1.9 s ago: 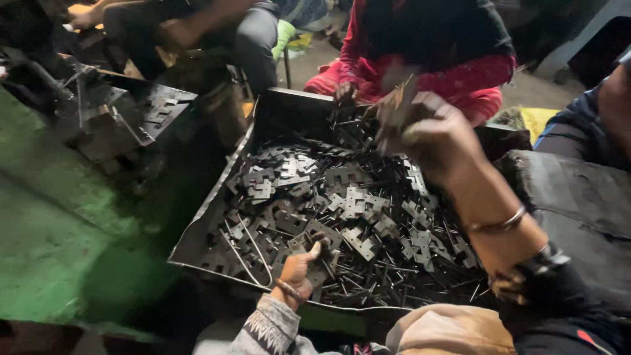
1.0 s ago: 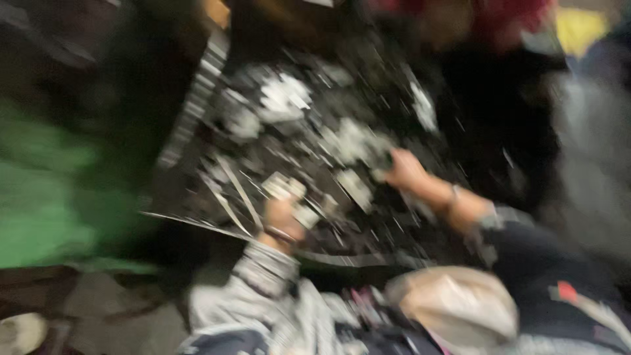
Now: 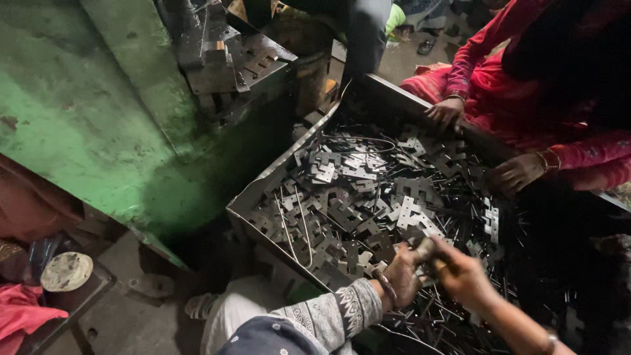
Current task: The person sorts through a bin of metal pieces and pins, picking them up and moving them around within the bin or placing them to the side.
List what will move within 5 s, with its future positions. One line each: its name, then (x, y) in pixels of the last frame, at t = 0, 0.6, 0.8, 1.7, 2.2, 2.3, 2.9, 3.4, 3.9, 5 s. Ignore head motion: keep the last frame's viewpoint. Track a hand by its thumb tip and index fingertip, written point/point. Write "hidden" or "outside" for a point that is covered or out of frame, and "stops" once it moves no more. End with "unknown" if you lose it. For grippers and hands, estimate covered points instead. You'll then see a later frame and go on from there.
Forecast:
notched metal hinge leaf: (419, 254) (494, 254) (509, 264) outside hidden hidden hidden hidden hidden hidden
notched metal hinge leaf: (427, 252) (496, 256) (512, 267) outside hidden hidden hidden hidden hidden hidden
notched metal hinge leaf: hidden hidden hidden (390, 216) (413, 236) (431, 257) (411, 241) (520, 288) outside hidden
left hand: (417, 239)/(429, 240) (361, 216)/(351, 197) (381, 238)/(385, 211) (355, 182)/(369, 193) (392, 253)/(407, 252) (397, 250)/(411, 244) (400, 227)/(413, 232) (366, 258)/(364, 246) (371, 215)/(373, 210) (363, 206)/(367, 210)
right hand: (436, 265)/(431, 238) (509, 281)/(501, 260) (528, 289)/(525, 270) (440, 261)/(420, 239) (453, 269)/(442, 255) (458, 269)/(448, 251) (411, 257)/(412, 230) (567, 320)/(560, 305) (410, 267)/(428, 246) (505, 240)/(508, 229)

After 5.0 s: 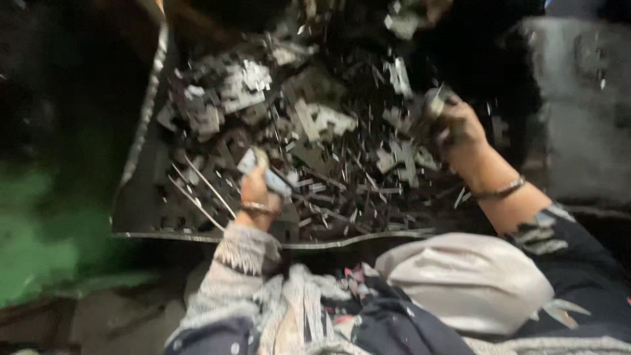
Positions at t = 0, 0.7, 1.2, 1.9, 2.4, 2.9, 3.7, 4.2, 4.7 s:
notched metal hinge leaf: (264, 175) (451, 118) (618, 145) (618, 145) hidden hidden hidden hidden hidden
notched metal hinge leaf: hidden hidden (339, 167) (334, 192) (345, 177) (601, 104) (606, 157) hidden hidden
notched metal hinge leaf: hidden hidden hidden hidden hidden (393, 172) (393, 172) (407, 144) (375, 150)
left hand: (271, 156)/(279, 156) (331, 166)/(306, 138) (337, 176)/(324, 157) (329, 192)/(332, 182) (331, 164)/(344, 154) (280, 202)/(267, 184) (314, 191)/(314, 177) (295, 171)/(294, 160) (228, 160)/(215, 146)
right hand: (419, 115)/(418, 100) (464, 132)/(459, 113) (499, 141)/(504, 118) (435, 153)/(430, 133) (371, 172)/(366, 133) (559, 129)/(561, 119) (408, 178)/(383, 147) (412, 149)/(408, 133) (382, 164)/(375, 152)

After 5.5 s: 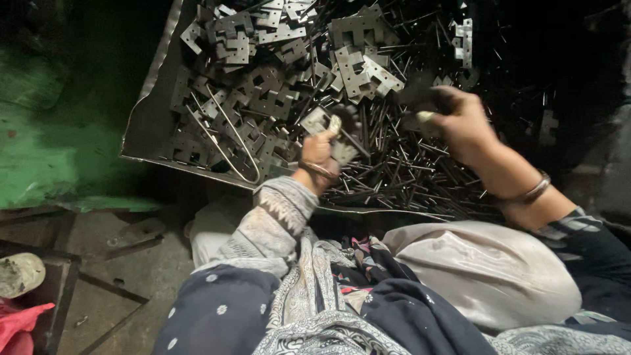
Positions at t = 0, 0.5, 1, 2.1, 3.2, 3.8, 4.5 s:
notched metal hinge leaf: (416, 101) (459, 108) outside hidden hidden hidden hidden
notched metal hinge leaf: (330, 136) (455, 105) outside hidden hidden hidden hidden
notched metal hinge leaf: hidden hidden hidden (489, 105) (383, 117) outside hidden
left hand: (335, 126)/(341, 123) (328, 158)/(307, 144) (326, 153)/(321, 146) (291, 129)/(286, 112) (327, 168)/(309, 119) (299, 173)/(304, 148) (335, 150)/(333, 147)
right hand: (419, 118)/(415, 93) (486, 130)/(468, 105) (607, 109)/(627, 92) (495, 82)/(491, 77) (409, 135)/(392, 113) outside (456, 156)/(449, 128)

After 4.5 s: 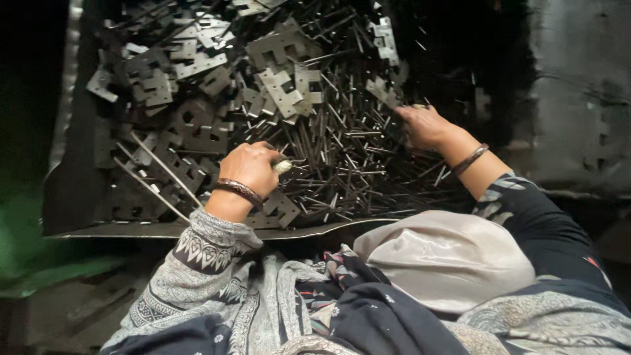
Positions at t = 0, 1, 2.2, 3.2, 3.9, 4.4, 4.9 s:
notched metal hinge leaf: (276, 161) (203, 150) (619, 114) hidden hidden hidden hidden
notched metal hinge leaf: hidden hidden hidden (308, 152) (282, 194) (201, 161) (303, 163)
left hand: (284, 164)/(282, 160) (249, 174)/(236, 136) (265, 168)/(255, 152) (302, 162)/(309, 132) (284, 186)/(295, 183) (221, 181)/(201, 123) (275, 150)/(315, 141)
right hand: (408, 142)/(396, 116) (385, 134)/(374, 121) (609, 142)/(630, 123) (415, 122)/(406, 102) (390, 166)/(366, 146) (387, 168)/(373, 150) (336, 185)/(318, 152)

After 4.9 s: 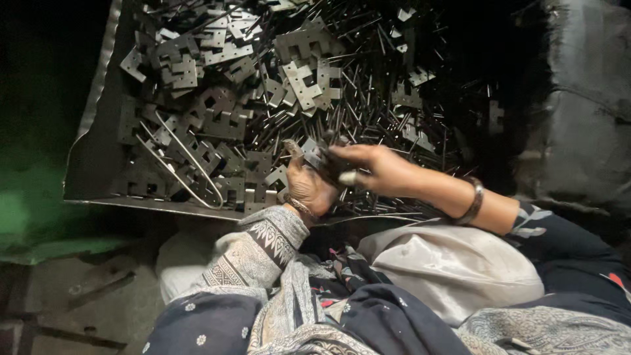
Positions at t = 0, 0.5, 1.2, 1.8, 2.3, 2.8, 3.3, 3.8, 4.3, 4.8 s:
notched metal hinge leaf: (317, 158) (370, 141) (611, 136) (611, 136) hidden hidden hidden hidden hidden hidden
notched metal hinge leaf: hidden hidden hidden (431, 116) (435, 127) (427, 123) (386, 120) (376, 128) (625, 111) hidden
notched metal hinge leaf: hidden hidden hidden (318, 172) (307, 182) (303, 172) (295, 152) (378, 132) (625, 111) hidden
left hand: (291, 143)/(331, 137) (299, 192)/(282, 164) (315, 178)/(322, 168) (312, 170)/(311, 167) (317, 183)/(316, 178) (309, 174)/(305, 168) (312, 157)/(313, 143) (333, 169)/(319, 132) (277, 179)/(280, 167) (227, 99)/(240, 80)
right hand: (347, 183)/(333, 149) (387, 155)/(373, 133) (492, 128)/(489, 110) (436, 123)/(440, 115) (458, 118)/(445, 125) (432, 135)/(428, 105) (397, 135)/(389, 103) (393, 138)/(376, 113) (596, 106)/(612, 96) (315, 122)/(310, 72)

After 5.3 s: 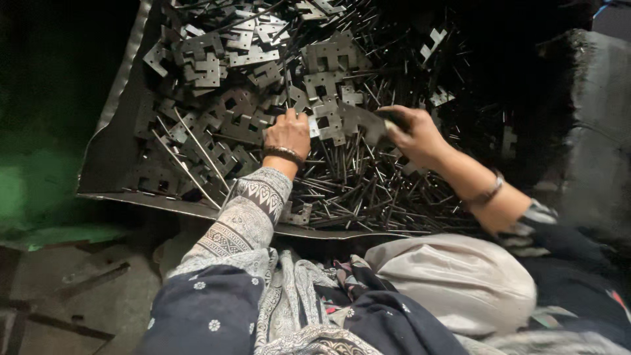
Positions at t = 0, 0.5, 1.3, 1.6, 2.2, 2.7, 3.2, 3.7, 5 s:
notched metal hinge leaf: (363, 121) (393, 133) (599, 109) hidden hidden hidden hidden hidden hidden
notched metal hinge leaf: (308, 126) (236, 139) hidden hidden hidden hidden hidden hidden hidden
notched metal hinge leaf: hidden hidden hidden (296, 179) (306, 129) (277, 124) (351, 136) outside hidden
notched metal hinge leaf: hidden (352, 110) (352, 110) (352, 110) (355, 107) (426, 87) (360, 137) outside hidden
left hand: (301, 125)/(300, 121) (252, 131)/(250, 128) (300, 217)/(303, 205) (304, 175)/(301, 164) (315, 140)/(300, 131) (293, 124)/(295, 119) (347, 152)/(361, 136) (265, 136)/(249, 124) (299, 181)/(303, 172)
right hand: (386, 128)/(378, 114) (410, 155)/(399, 130) (579, 111)/(604, 111) (599, 141)/(610, 138) (362, 118)/(344, 109) (422, 90)/(420, 75) (376, 158)/(365, 116) (627, 150)/outside (489, 130)/(508, 98)

